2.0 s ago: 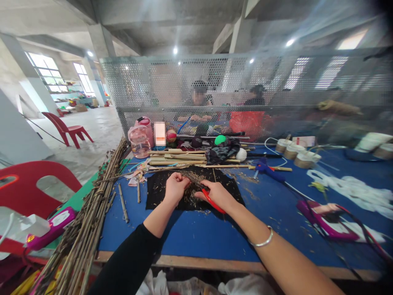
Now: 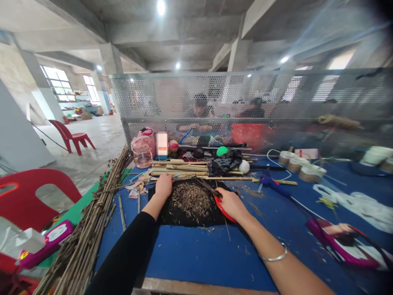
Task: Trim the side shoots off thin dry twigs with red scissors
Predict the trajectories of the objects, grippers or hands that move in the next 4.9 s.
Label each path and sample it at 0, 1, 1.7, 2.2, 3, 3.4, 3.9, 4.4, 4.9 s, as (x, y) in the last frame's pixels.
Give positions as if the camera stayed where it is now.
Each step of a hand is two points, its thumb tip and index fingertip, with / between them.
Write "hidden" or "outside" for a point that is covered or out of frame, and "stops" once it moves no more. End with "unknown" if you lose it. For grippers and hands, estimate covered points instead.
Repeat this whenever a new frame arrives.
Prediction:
red and yellow scissors: (217, 197) (217, 197) (200, 193) (215, 185) (213, 187) (218, 186) (212, 190) (213, 195) (207, 203)
thin dry twig with side shoots: (225, 218) (225, 218) (201, 219) (204, 197) (202, 194) (209, 198) (204, 204) (216, 210) (216, 210)
left hand: (151, 179)/(152, 180) (151, 187)/(155, 183) (170, 181)/(171, 184) (189, 207)/(184, 207) (181, 198)/(179, 207) (174, 189)/(175, 192) (170, 184)/(170, 189) (166, 181)/(164, 179) (166, 181)/(163, 183)
right hand: (198, 197)/(193, 193) (200, 197)/(196, 194) (172, 198)/(171, 186) (185, 183)/(189, 178) (183, 186)/(185, 181) (187, 184)/(189, 178) (181, 191)/(182, 184) (186, 194)/(189, 187) (175, 204)/(177, 191)

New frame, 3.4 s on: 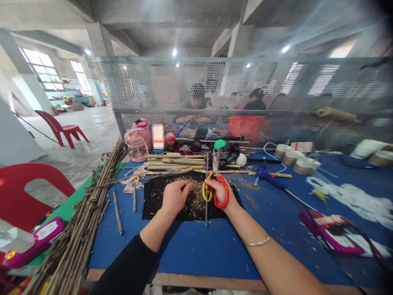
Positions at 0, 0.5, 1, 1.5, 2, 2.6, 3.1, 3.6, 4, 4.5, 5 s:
red and yellow scissors: (216, 179) (209, 184) (209, 188) (204, 196) (205, 194) (204, 197) (204, 197) (203, 198) (202, 194) (211, 190) (204, 190)
thin dry twig with side shoots: (207, 192) (202, 199) (214, 206) stops
left hand: (171, 183)/(172, 186) (167, 178)/(167, 182) (162, 175)/(161, 173) (163, 175)/(160, 177) (161, 174)/(160, 175) (161, 176)/(160, 175) (163, 176)/(162, 176) (164, 176)/(164, 176) (165, 180)/(163, 176) (161, 177)/(159, 172) (166, 176)/(168, 178)
right hand: (185, 178)/(187, 172) (178, 185)/(179, 177) (183, 187)/(186, 180) (172, 198)/(174, 184) (173, 194)/(176, 182) (173, 195)/(175, 187) (172, 194)/(173, 187) (170, 198)/(172, 185) (172, 193)/(176, 185) (189, 189)/(185, 182) (178, 197)/(174, 185)

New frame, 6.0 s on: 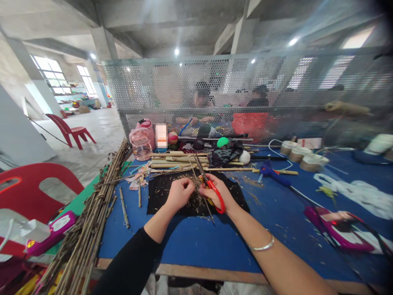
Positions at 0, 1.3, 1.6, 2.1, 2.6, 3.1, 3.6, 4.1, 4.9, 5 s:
red and yellow scissors: (208, 184) (207, 193) (208, 194) (206, 194) (206, 193) (205, 194) (206, 195) (213, 190) (210, 186) (206, 191)
thin dry twig with side shoots: (203, 195) (214, 199) (214, 199) (214, 199) (214, 199) (214, 199) (214, 199) (214, 199) (213, 203) (206, 208)
left hand: (170, 184)/(172, 190) (163, 171)/(162, 172) (166, 173)/(166, 174) (161, 171)/(164, 173) (168, 176)/(171, 177) (167, 175)/(170, 178) (168, 177)/(171, 181) (169, 180)/(169, 185) (163, 171)/(164, 170) (165, 171)/(165, 170)
right hand: (177, 189)/(178, 178) (176, 193)/(177, 181) (176, 192)/(177, 183) (174, 197)/(177, 178) (176, 191)/(176, 181) (173, 196)/(177, 178) (174, 193)/(176, 183) (193, 186)/(189, 182) (182, 193)/(179, 185) (177, 194)/(174, 188)

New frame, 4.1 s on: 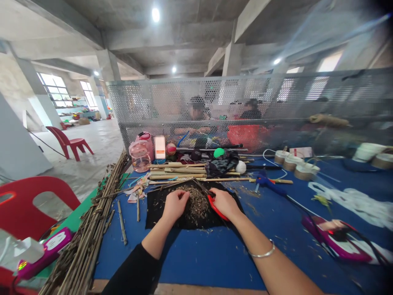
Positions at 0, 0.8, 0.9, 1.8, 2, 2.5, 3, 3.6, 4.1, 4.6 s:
red and yellow scissors: (211, 200) (207, 197) (204, 201) (204, 203) (204, 203) (204, 203) (205, 206) (205, 204) (204, 205) (205, 201)
thin dry twig with side shoots: (212, 207) (211, 214) (204, 219) (201, 223) (202, 225) (202, 231) (203, 232) (201, 230) (200, 229) (200, 225)
left hand: (167, 191)/(168, 196) (162, 183)/(163, 181) (163, 182)/(163, 181) (178, 195)/(175, 198) (178, 195)/(174, 198) (177, 195)/(176, 197) (178, 196)/(178, 199) (177, 196)/(176, 198) (178, 196)/(176, 202) (175, 194)/(173, 198)
right hand: (192, 197)/(188, 193) (181, 205)/(177, 196) (176, 206)/(173, 199) (172, 205)/(175, 193) (172, 204)/(174, 193) (172, 205)/(177, 199) (173, 204)/(176, 200) (174, 207)/(175, 196) (174, 206)/(176, 200) (176, 201)/(179, 196)

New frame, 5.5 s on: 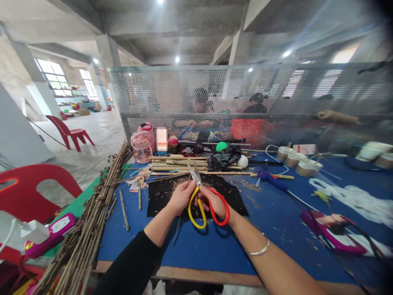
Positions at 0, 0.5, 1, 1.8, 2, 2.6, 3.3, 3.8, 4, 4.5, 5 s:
red and yellow scissors: (204, 195) (210, 191) (212, 188) (215, 184) (214, 184) (220, 179) (212, 187) (205, 191) stops
thin dry twig with side shoots: (182, 210) (184, 210) (186, 213) (189, 216) (189, 216) (184, 210) (195, 210) stops
left hand: (175, 179)/(177, 189) (180, 182)/(176, 193) (180, 180)/(179, 190) (180, 179)/(181, 189) (180, 180)/(180, 190) (169, 178)/(171, 179) (176, 181)/(178, 180) (177, 181)/(176, 183) stops
right hand: (179, 184)/(177, 202) (185, 177)/(190, 194) unknown

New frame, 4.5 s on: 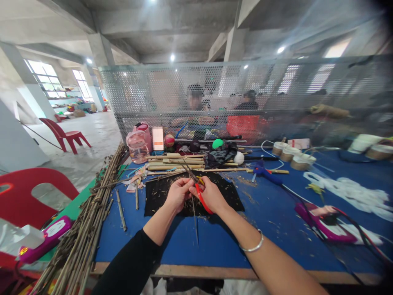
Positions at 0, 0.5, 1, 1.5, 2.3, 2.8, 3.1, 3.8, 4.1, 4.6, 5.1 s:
right hand: (170, 189)/(175, 183) (171, 188)/(179, 187) (170, 190)/(177, 183) (171, 190)/(177, 182) (170, 192)/(179, 185) (170, 190)/(178, 185) (171, 189)/(180, 188) stops

